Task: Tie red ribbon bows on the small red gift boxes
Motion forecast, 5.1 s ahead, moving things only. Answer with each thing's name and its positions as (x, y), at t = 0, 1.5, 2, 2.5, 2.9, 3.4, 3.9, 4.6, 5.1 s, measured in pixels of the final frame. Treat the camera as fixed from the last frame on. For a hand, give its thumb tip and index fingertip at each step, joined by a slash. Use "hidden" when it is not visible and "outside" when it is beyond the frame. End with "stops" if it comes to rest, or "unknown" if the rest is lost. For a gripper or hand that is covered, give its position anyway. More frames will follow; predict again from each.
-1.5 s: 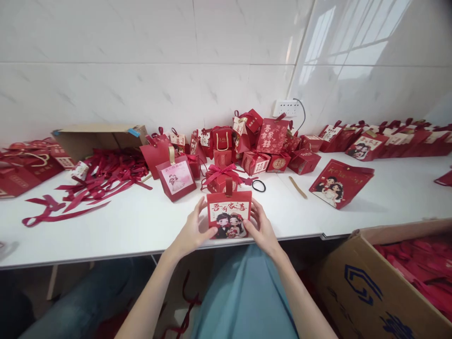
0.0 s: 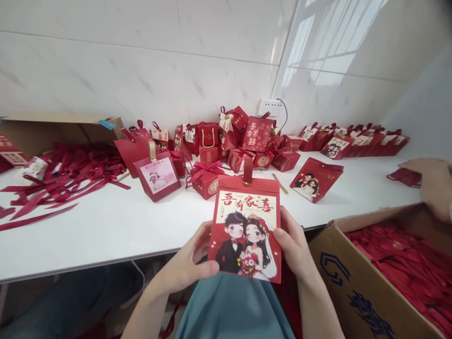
red gift bag with cartoon wedding couple and cream title panel: (246, 229) hidden (328, 174) stops
small red gift box with ribbon bow and cord handle: (208, 180) (208, 180) (204, 182) (209, 212) (212, 214) (208, 217) (206, 220) (211, 219) (208, 222)
left hand: (219, 263)/(225, 222) (218, 232)/(222, 222) (214, 231)/(216, 220) (195, 212)/(192, 227) (145, 209)/(140, 218) (145, 155)/(148, 164) (186, 135)/(201, 128) (202, 206)/(202, 205) (193, 197)/(190, 201)

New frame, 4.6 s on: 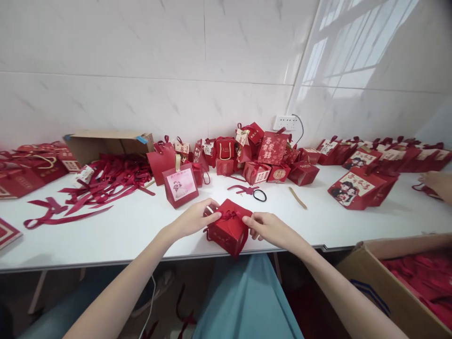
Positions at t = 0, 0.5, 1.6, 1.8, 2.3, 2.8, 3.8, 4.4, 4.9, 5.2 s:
small red gift box with ribbon bow and cord handle: (229, 227) (227, 229) (230, 233) (230, 233) (229, 234) (228, 235) (229, 234) (231, 235) stops
left hand: (221, 213)/(221, 212) (213, 204)/(211, 207) (210, 227)/(199, 232) (211, 223)/(200, 231) (215, 223)/(209, 228) (217, 219)/(215, 228) (225, 209)/(224, 212) (226, 218)/(230, 221) (229, 211)/(230, 225) (228, 211)/(229, 225)
right hand: (242, 215)/(252, 231) (242, 225)/(251, 236) (249, 226)/(257, 234) (248, 224)/(260, 235) (228, 209)/(227, 215) (228, 215)/(227, 209) (228, 215)/(235, 204) (231, 215)/(237, 212) (234, 215)/(235, 216) (236, 218)/(236, 219)

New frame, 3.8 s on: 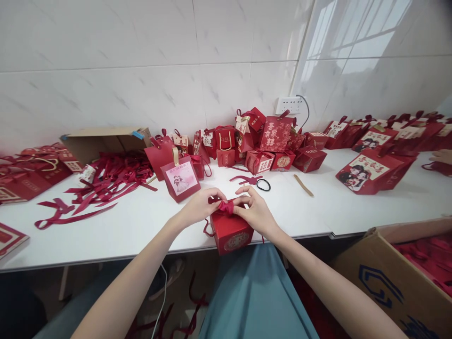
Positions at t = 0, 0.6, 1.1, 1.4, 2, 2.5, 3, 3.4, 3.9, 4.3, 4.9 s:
small red gift box with ribbon bow and cord handle: (232, 227) (233, 228) (234, 233) (234, 232) (232, 230) (232, 229) (234, 229) (234, 230) (234, 229) (237, 231) (241, 232)
left hand: (226, 202)/(226, 205) (228, 212)/(232, 213) (230, 204)/(232, 218) (229, 204)/(232, 218) (225, 201)/(229, 213) (217, 218)/(219, 223) (217, 218)/(221, 227) (215, 218)/(218, 229) (215, 218)/(218, 231) (217, 219)/(216, 232) (224, 225)/(242, 220)
right hand: (230, 208)/(237, 196) (233, 208)/(239, 204) (235, 208)/(237, 209) (238, 211)/(238, 212) (239, 213)/(234, 218) (254, 217)/(241, 218) (238, 219)/(247, 226) (249, 214)/(256, 221) (247, 210)/(259, 227) (259, 210)/(262, 233) (252, 193)/(261, 203)

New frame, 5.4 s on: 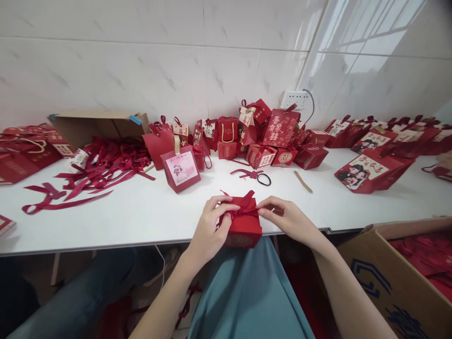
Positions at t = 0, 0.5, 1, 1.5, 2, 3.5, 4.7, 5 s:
small red gift box with ribbon bow and cord handle: (243, 223) (244, 223) (244, 222) (243, 222) (244, 222) (239, 221) (234, 213) (223, 215)
left hand: (227, 214)/(242, 210) (233, 213)/(242, 208) (234, 215)/(242, 210) (234, 215)/(243, 211) (234, 215)/(242, 211) (225, 212)/(216, 227) (211, 206)/(198, 193) (205, 203)/(207, 198)
right hand: (258, 205)/(258, 209) (257, 209)/(255, 210) (257, 207)/(250, 200) (257, 207)/(253, 202) (256, 216)/(260, 215) (252, 214)/(264, 226) (272, 214)/(265, 217) (265, 219)/(262, 217)

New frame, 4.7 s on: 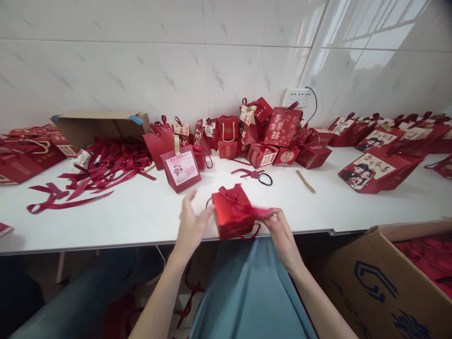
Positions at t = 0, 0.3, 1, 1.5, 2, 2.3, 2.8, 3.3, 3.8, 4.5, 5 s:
small red gift box with ribbon bow and cord handle: (234, 213) (223, 215) (239, 219) (254, 224) stops
left hand: (210, 206)/(198, 192) (204, 203)/(206, 198) (207, 216)/(205, 225) (238, 221)/(238, 223) (240, 201)/(233, 210) (238, 205)/(233, 213) (243, 209)/(238, 207) (237, 205)/(233, 207) (236, 206)/(231, 211) (237, 204)/(234, 205) (236, 209)/(235, 211)
right hand: (273, 214)/(265, 217) (265, 220)/(262, 217) (241, 240)/(254, 193) (251, 250)/(271, 199) (253, 246)/(269, 199) (272, 229)/(278, 191) (246, 203)/(243, 205) (246, 206)/(242, 200) (247, 201)/(248, 208) (248, 200)/(247, 207) (247, 200)/(247, 201)

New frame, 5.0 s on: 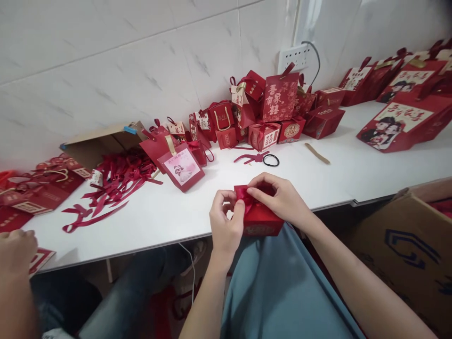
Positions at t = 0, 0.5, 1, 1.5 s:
small red gift box with ribbon bow and cord handle: (257, 211) (259, 209) (279, 222) (314, 259)
left hand: (240, 198)/(239, 201) (236, 194)/(236, 199) (293, 258)/(305, 265) (355, 328)/outside
right hand: (249, 188)/(249, 188) (262, 227)/(274, 179) (282, 247)/(331, 197) (307, 275)/(431, 240)

